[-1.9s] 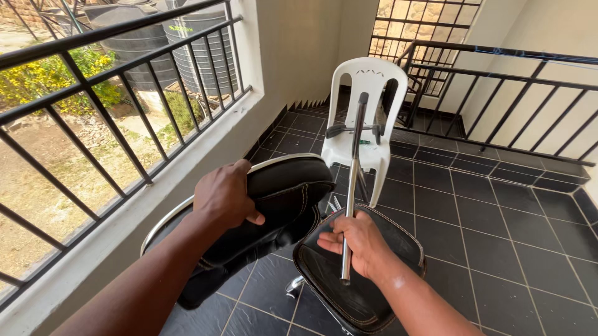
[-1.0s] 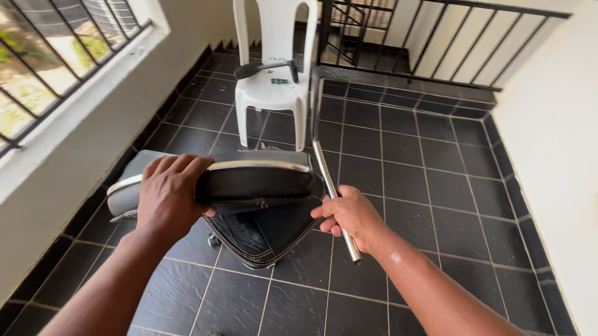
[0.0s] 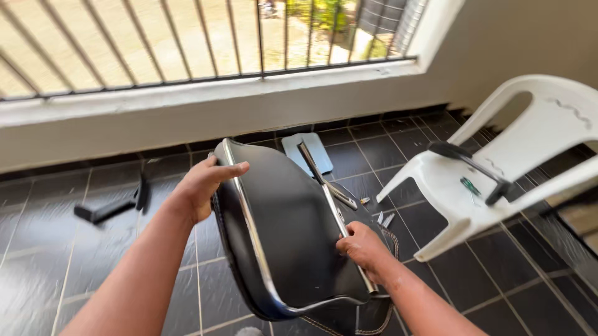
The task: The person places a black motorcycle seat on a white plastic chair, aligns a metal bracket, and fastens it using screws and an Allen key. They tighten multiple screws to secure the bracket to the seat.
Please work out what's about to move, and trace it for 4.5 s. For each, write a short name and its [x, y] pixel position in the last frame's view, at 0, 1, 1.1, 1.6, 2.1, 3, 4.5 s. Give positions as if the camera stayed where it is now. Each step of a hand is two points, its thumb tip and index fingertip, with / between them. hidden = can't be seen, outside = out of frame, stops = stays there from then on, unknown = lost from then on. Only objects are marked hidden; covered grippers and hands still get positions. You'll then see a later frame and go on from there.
black padded chair backrest: [285, 229] [257, 235] [254, 237] [270, 241] [270, 251] [289, 253] [265, 244]
chrome T-shaped bracket: [332, 203] [312, 203] [305, 205] [296, 201] [294, 207] [303, 203] [292, 179]
left hand: [236, 174]/[208, 165] [177, 217]/[172, 202] [171, 228]/[161, 218] [186, 262]/[165, 244] [191, 289]/[171, 282] [335, 205]/[308, 202] [322, 185]/[296, 183]
right hand: [339, 247]/[340, 240] [335, 229]/[332, 222] [333, 231]/[329, 223] [325, 222]/[320, 212] [327, 217]/[321, 208] [338, 207]/[325, 200] [326, 185]/[308, 175]

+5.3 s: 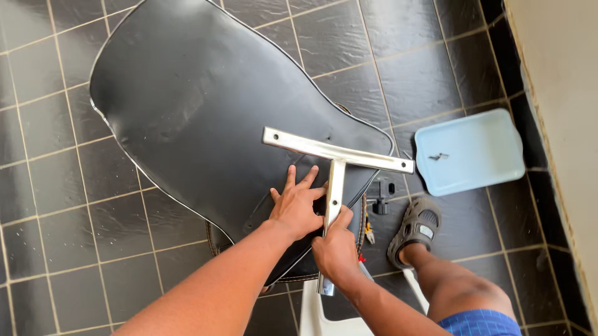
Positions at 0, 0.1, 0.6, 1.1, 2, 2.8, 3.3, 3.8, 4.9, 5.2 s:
black padded chair backrest: [224, 131] [221, 139] [232, 135] [235, 153] [237, 195] [238, 191] [239, 192] [241, 192] [249, 174] [247, 174]
chrome T-shaped bracket: [336, 175] [335, 174] [309, 146] [298, 142] [284, 257] [282, 276] [303, 271] [366, 204] [339, 277] [339, 277]
left hand: [335, 214]/[332, 182] [334, 220]/[329, 181] [332, 211]/[326, 172] [321, 217]/[316, 182] [306, 227]/[298, 199] [308, 233]/[299, 204] [307, 231]/[301, 204] [307, 230]/[303, 205] [295, 217]/[273, 196] [251, 207]/[190, 218]
right hand: [322, 229]/[339, 199] [324, 224]/[340, 198] [331, 202]/[328, 179] [322, 204]/[321, 185] [310, 218]/[307, 201] [297, 216]/[292, 216] [310, 206]/[304, 199] [406, 151]/[393, 149] [353, 162]/[356, 158] [355, 169]/[352, 166]

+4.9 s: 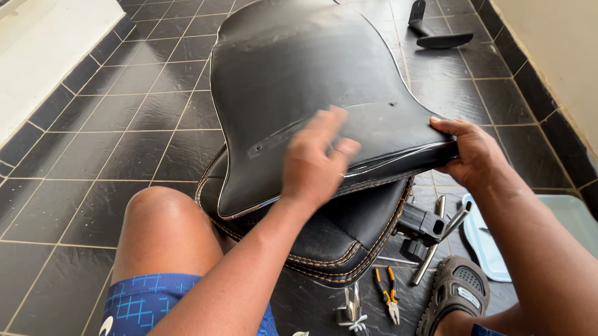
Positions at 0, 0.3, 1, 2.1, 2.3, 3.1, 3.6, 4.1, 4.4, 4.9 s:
black padded chair backrest: [313, 98] [311, 98] [317, 100] [325, 96] [325, 91] [326, 93] [326, 97] [324, 102] [321, 101] [312, 106]
left hand: [361, 148]/[341, 108] [300, 148]/[221, 149] [286, 151]/[244, 176] [262, 150]/[223, 155] [258, 146]/[232, 170] [246, 155]/[248, 161] [240, 154]/[230, 168] [264, 153]/[241, 137] [339, 158]/[327, 137] [366, 170]/[340, 132]
right hand: [436, 118]/[438, 121] [440, 123]/[432, 132] [449, 123]/[438, 129] [441, 130]/[429, 138] [440, 129]/[426, 137] [451, 126]/[445, 132] [456, 137]/[449, 143] [442, 146]/[483, 143] [453, 137]/[486, 140] [417, 136]/[454, 120]

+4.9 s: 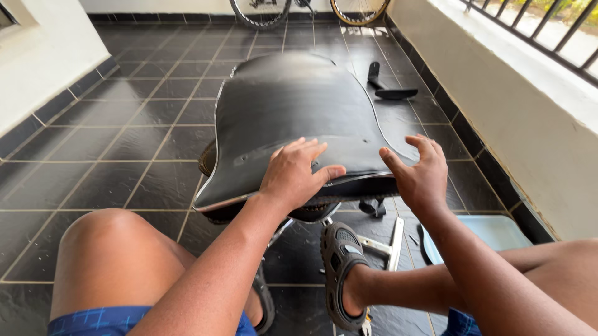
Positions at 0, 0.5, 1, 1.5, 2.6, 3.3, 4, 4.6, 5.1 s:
black padded chair backrest: [297, 131] [350, 176] stops
light blue plastic tray: [481, 238] [481, 238] [481, 238] [481, 238] [476, 217] [459, 239] [459, 246] stops
silver screw: hidden hidden hidden [447, 231] [447, 231] [447, 231] [422, 240] [400, 248] [403, 243]
left hand: [345, 172]/[324, 145] [386, 170]/[374, 162] [455, 188]/[474, 170] [434, 247]/[431, 238] [423, 271]/[416, 267] [418, 274]/[409, 269] [412, 264]/[406, 270] [389, 246]/[391, 249] [396, 239]/[397, 241]
right hand: [383, 149]/[410, 140] [389, 153]/[396, 151] [471, 168]/[469, 171] [445, 239]/[449, 241] [428, 287]/[442, 270] [432, 268]/[419, 246] [430, 255]/[432, 255] [402, 243]/[399, 242] [407, 224]/[407, 220]

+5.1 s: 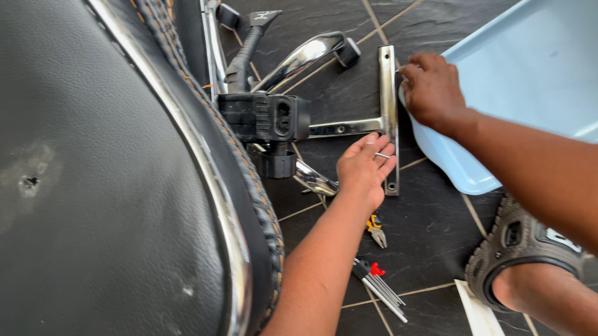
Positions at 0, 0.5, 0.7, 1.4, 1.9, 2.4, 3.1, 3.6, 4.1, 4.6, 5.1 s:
chrome T-shaped bracket: [369, 125] [369, 125] [369, 125] [369, 125] [369, 125] [369, 125] [369, 125] [369, 125] [368, 122] [364, 137] outside
silver screw: [382, 155] [385, 155] [383, 158] [373, 183] [355, 202] [467, 184] [433, 210] [333, 212] [335, 220] [337, 227] hidden
silver screw: [399, 71] [395, 64] [393, 67] [386, 80] [385, 184] hidden hidden [305, 256] [309, 252] [312, 248] hidden
left hand: [372, 139]/[378, 135] [377, 142]/[383, 140] [374, 141]/[381, 140] [366, 164]/[372, 163] [359, 191]/[357, 182] [471, 203]/[478, 176] [427, 209]/[456, 167] [335, 191]/[339, 176] [308, 195]/[310, 185] [337, 209]/[341, 194] [463, 243]/[481, 216]
right hand: [403, 84]/[402, 73] [402, 80]/[405, 67] [407, 74]/[405, 67] [399, 86]/[398, 73] [400, 151]/[407, 147] [563, 84]/[570, 78] [497, 243]/[525, 222] [377, 182]/[388, 173] [357, 163]/[367, 160] [375, 156]/[378, 149] outside

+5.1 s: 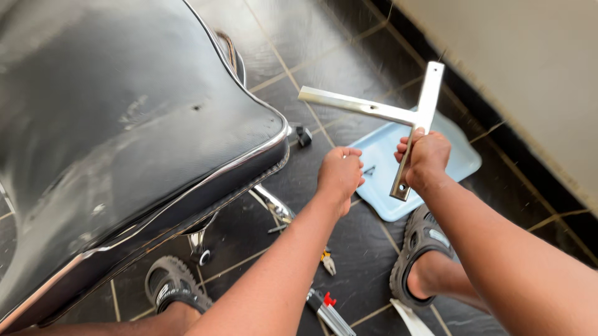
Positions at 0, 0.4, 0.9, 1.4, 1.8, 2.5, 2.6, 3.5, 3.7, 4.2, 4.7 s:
chrome T-shaped bracket: [397, 115] [323, 20] [117, 90] [112, 97] [106, 108] [106, 108] [106, 108] [106, 108] [106, 108] hidden hidden
silver screw: hidden hidden hidden hidden [120, 47] outside outside [188, 187] [245, 309] hidden hidden
silver screw: hidden hidden hidden hidden [125, 50] outside outside hidden hidden hidden hidden
left hand: [355, 160]/[361, 152] [267, 28]/[246, 24] [77, 106]/[74, 99] [84, 106]/[87, 99] [127, 47]/[136, 15] outside outside [215, 196]/[249, 185] outside/[288, 300] outside outside
right hand: [419, 132]/[413, 133] [369, 23]/[357, 41] [136, 67]/[142, 88] [126, 60]/[153, 67] [101, 39]/[106, 28] outside outside [212, 171]/[229, 170] [243, 273]/[254, 269] outside outside

